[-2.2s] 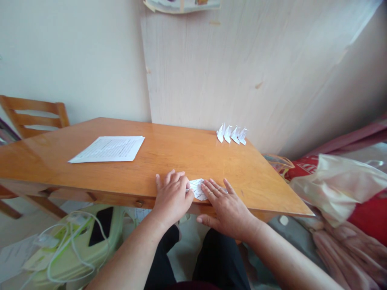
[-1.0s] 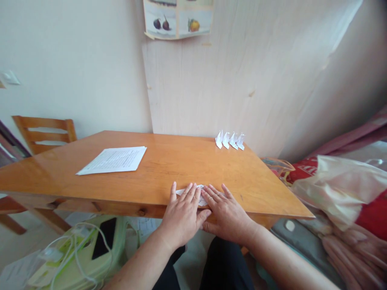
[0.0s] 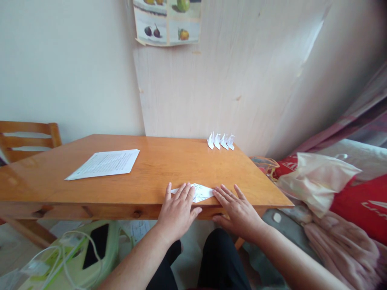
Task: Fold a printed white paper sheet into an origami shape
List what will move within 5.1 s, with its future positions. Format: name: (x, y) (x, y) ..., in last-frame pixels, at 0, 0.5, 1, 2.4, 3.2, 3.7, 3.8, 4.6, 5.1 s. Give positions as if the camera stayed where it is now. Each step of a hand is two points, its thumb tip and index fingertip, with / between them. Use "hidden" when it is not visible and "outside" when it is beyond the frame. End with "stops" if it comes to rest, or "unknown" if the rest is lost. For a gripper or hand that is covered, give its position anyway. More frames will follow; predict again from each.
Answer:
folded white printed origami paper: (199, 193) (199, 193) (198, 199) (200, 187) (197, 188) (196, 186) stops
left hand: (201, 208)/(197, 189) (200, 209)/(196, 188) (192, 209)/(196, 191) (192, 190)/(195, 194) (191, 194)/(192, 196) (188, 194)/(191, 196) (187, 194)/(190, 196) (188, 191)/(188, 194) (188, 188)/(189, 192)
right hand: (216, 218)/(212, 193) (220, 215)/(220, 192) (211, 208)/(204, 201) (209, 183)/(207, 184) (204, 196)/(204, 196) (202, 192)/(202, 196) (202, 191)/(203, 196) (201, 188)/(204, 193) (201, 186)/(205, 191)

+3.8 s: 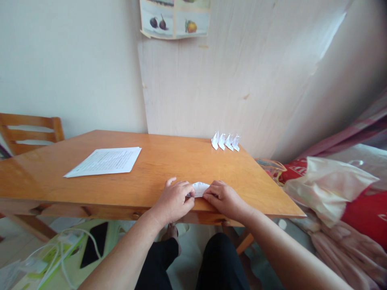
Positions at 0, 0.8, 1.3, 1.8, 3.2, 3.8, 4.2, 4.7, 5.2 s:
left hand: (190, 198)/(193, 200) (191, 194)/(190, 198) (191, 191)/(191, 196) (193, 192)/(190, 197) (199, 199)/(200, 203) (199, 200)/(204, 200) (199, 200)/(204, 201) (198, 203)/(205, 198) (193, 209)/(194, 188)
right hand: (206, 195)/(206, 200) (205, 191)/(207, 197) (205, 190)/(208, 195) (206, 190)/(209, 194) (207, 191)/(207, 192) (212, 192)/(212, 192) (217, 191)/(213, 190) (207, 193)/(212, 190) (207, 193)/(211, 190)

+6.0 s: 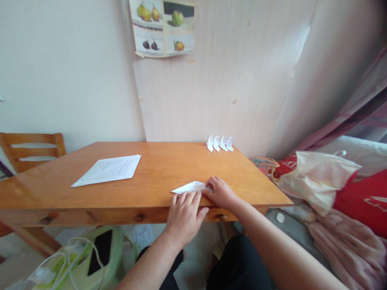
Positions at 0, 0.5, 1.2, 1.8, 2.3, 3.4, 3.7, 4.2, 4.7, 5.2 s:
folded white printed origami paper: (195, 187) (198, 186) (201, 190) stops
left hand: (206, 208)/(203, 194) (202, 200)/(199, 191) (189, 192)/(200, 190) (193, 193)/(203, 190) (193, 201)/(198, 194) (196, 192)/(195, 197) (197, 191)/(195, 197) (197, 191)/(194, 195) (194, 188)/(195, 195) (197, 190)/(194, 197)
right hand: (204, 191)/(208, 188) (209, 192)/(208, 193) (213, 192)/(207, 191) (206, 193)/(203, 194) (210, 198)/(206, 193) (205, 189)/(208, 193) stops

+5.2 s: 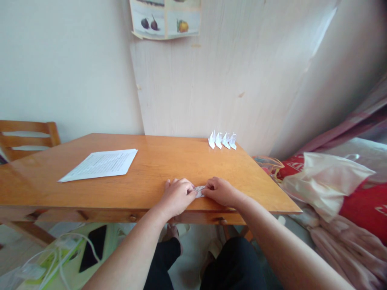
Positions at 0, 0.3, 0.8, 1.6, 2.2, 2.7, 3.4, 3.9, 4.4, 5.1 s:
left hand: (196, 191)/(192, 198) (196, 192)/(192, 197) (192, 193)/(193, 194) (194, 194)/(201, 194) (199, 193)/(199, 194) (199, 193)/(199, 192) (198, 192)/(199, 192) (196, 193)/(198, 190) (198, 193)/(194, 190) (192, 194)/(194, 190)
right hand: (205, 192)/(211, 196) (205, 192)/(210, 195) (206, 191)/(210, 195) (206, 192)/(209, 194) (205, 193)/(210, 194) (212, 194)/(218, 195) (202, 202)/(197, 188) (192, 222)/(198, 189) stops

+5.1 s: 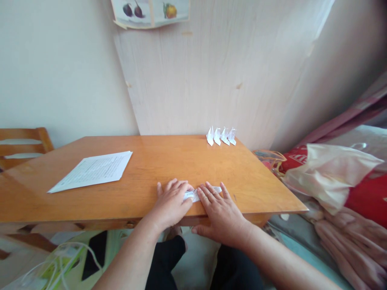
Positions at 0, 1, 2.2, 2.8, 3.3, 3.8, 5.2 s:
folded white printed origami paper: (193, 195) (195, 196) (198, 211) (188, 217) (192, 233) (191, 248) (195, 287)
left hand: (190, 197)/(193, 193) (195, 207)/(197, 189) (195, 219)/(201, 210) (187, 222)/(196, 212) (194, 239)/(198, 237) unknown
right hand: (194, 232)/(197, 191) (193, 233)/(196, 191) (206, 225)/(195, 206) (203, 220)/(194, 222) (193, 233)/(192, 239) (197, 233)/(198, 249) (198, 244)/(189, 231)

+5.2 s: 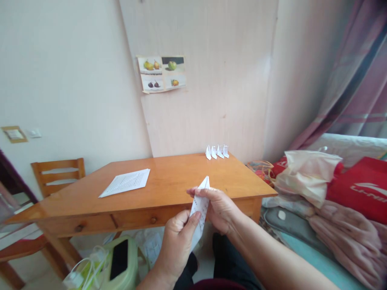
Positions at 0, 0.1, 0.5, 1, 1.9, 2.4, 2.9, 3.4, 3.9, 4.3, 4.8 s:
folded white printed origami paper: (199, 211) (200, 214) (188, 218) (186, 217) (193, 200) (180, 230) (176, 220) (166, 216) (165, 216) (176, 211) (176, 210)
left hand: (201, 217)/(202, 227) (202, 220)/(202, 231) (191, 215)/(196, 214) (181, 215)/(189, 213) (174, 218)/(180, 219) (176, 210)/(182, 209) (177, 209)/(182, 205) (167, 204)/(170, 203) (167, 206)/(173, 205) (170, 210)/(175, 207) (172, 211)/(169, 214)
right hand: (198, 189)/(195, 189) (203, 182)/(200, 182) (186, 206)/(184, 214) (178, 207)/(178, 211) (187, 191)/(186, 196) (170, 225)/(172, 230) (176, 218)/(179, 228) (174, 225)/(180, 237) (178, 214)/(177, 224) (180, 210)/(183, 219) (180, 213)/(181, 206)

